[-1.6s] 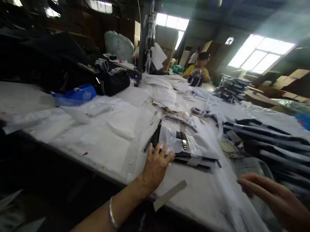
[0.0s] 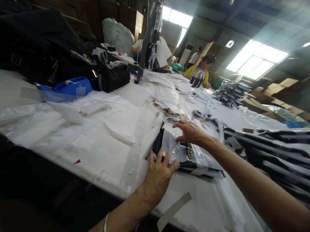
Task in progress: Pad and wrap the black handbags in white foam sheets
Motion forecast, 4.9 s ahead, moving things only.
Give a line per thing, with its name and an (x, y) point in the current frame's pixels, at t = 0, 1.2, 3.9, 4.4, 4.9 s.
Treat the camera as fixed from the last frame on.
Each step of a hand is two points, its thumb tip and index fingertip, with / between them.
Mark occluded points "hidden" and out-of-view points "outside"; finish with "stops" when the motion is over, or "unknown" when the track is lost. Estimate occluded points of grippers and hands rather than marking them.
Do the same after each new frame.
black handbag with gold clasp and white wrap: (186, 153) (189, 172) (171, 140) (171, 140) (174, 158)
brown hang tag with string: hidden hidden hidden (165, 120) (164, 110)
left hand: (170, 168)/(178, 160) (167, 192)/(177, 171) (163, 122)/(161, 124) (162, 122)/(163, 123) (163, 108)/(161, 112)
right hand: (175, 142)/(172, 129) (207, 147)/(203, 140) unknown

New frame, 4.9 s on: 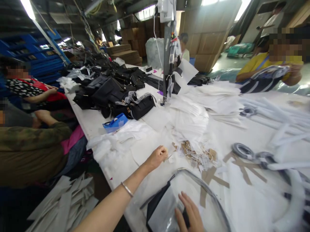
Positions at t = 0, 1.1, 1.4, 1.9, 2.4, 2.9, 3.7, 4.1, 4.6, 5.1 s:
black handbag with gold clasp and white wrap: (172, 211) outside stops
brown hang tag with string: (170, 155) (152, 176) (154, 191) (167, 217) (168, 206) (179, 192) (180, 193) (185, 192) (177, 180) (171, 177)
left hand: (168, 154)/(166, 157) (149, 177)/(147, 176) (148, 191)/(150, 185) (150, 198)/(158, 195) (163, 187)/(162, 191) (169, 179)/(175, 181) (164, 172)/(165, 176) (163, 176)/(165, 180) (166, 177)/(164, 180) (164, 175)/(163, 178)
right hand: (177, 208)/(178, 196) (152, 172)/(148, 183) (161, 186)/(162, 184) (165, 199)/(162, 207) (164, 193)/(164, 208) (178, 187)/(176, 190) (180, 190)/(178, 191) (182, 188)/(185, 194) (174, 172)/(176, 176) (172, 168)/(171, 173)

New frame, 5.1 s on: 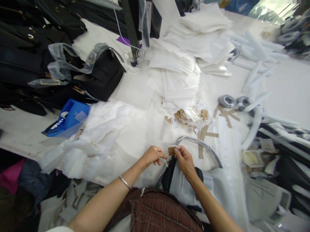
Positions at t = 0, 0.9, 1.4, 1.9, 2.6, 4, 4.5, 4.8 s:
black handbag with gold clasp and white wrap: (190, 186) (190, 186) (190, 186) (190, 186) (192, 185) (187, 158) (183, 156) (181, 162)
brown hang tag with string: (172, 151) (175, 152) (171, 148) (165, 147) (157, 142) stops
left hand: (167, 156)/(166, 158) (166, 148)/(169, 146) (168, 159)/(176, 159) (163, 145)/(162, 149) (171, 183)/(166, 175) (175, 154)/(181, 145) (168, 131)/(172, 125) (168, 132)/(174, 126)
right hand: (175, 149)/(173, 150) (175, 151)/(173, 153) (173, 150)/(174, 148) (180, 157)/(178, 155) (236, 205)/(229, 198) (222, 140)/(216, 137) (225, 99)/(222, 103) (225, 109)/(223, 110)

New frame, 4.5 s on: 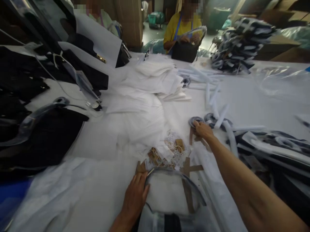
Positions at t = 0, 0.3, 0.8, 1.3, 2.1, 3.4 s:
black handbag with gold clasp and white wrap: (172, 222) outside outside outside outside outside
coiled strap in plastic wrap: (196, 122) (195, 134) (156, 214) (160, 210) (159, 215) (159, 207)
small pale paper strip: hidden hidden hidden hidden (187, 173) outside
left hand: (145, 183)/(148, 173) (146, 186)/(151, 173) (136, 211)/(143, 194) (156, 207)/(152, 197) (154, 203)/(156, 199) (149, 200)/(152, 196)
right hand: (195, 123)/(194, 126) (195, 137)/(195, 138) (164, 204)/(158, 203) (163, 199)/(161, 193) (187, 174)/(190, 175) (160, 219)/(165, 224)

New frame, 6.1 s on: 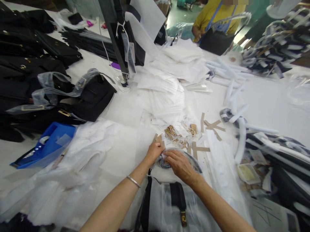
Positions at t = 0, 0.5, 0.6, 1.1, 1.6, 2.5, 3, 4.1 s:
coiled strap in plastic wrap: (165, 160) (170, 162) (169, 163) (168, 165) (167, 169) (168, 167) (166, 166) (170, 163)
small pale paper strip: (163, 150) (166, 151) (166, 151) (167, 151) (167, 156) (165, 156) (164, 156) (167, 155)
left hand: (165, 148)/(164, 151) (167, 153)/(168, 152) (167, 152)/(168, 153) (165, 151)/(165, 155) (167, 161)/(167, 155) (166, 156)/(167, 155) (164, 160)/(167, 156) (166, 154)/(168, 154)
right hand: (167, 161)/(162, 162) (169, 156)/(166, 157) (169, 156)/(166, 158) (167, 155)/(169, 155) (168, 155)/(168, 157) (170, 155)/(169, 158) (167, 167)/(165, 158) (170, 155)/(168, 156)

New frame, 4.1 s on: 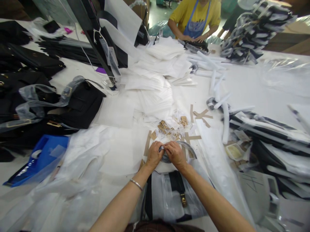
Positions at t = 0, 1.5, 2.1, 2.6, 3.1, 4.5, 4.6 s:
black handbag with gold clasp and white wrap: (175, 193) (175, 187) (179, 188) (176, 193) stops
right hand: (165, 147)/(164, 149) (291, 228)/(285, 226) unknown

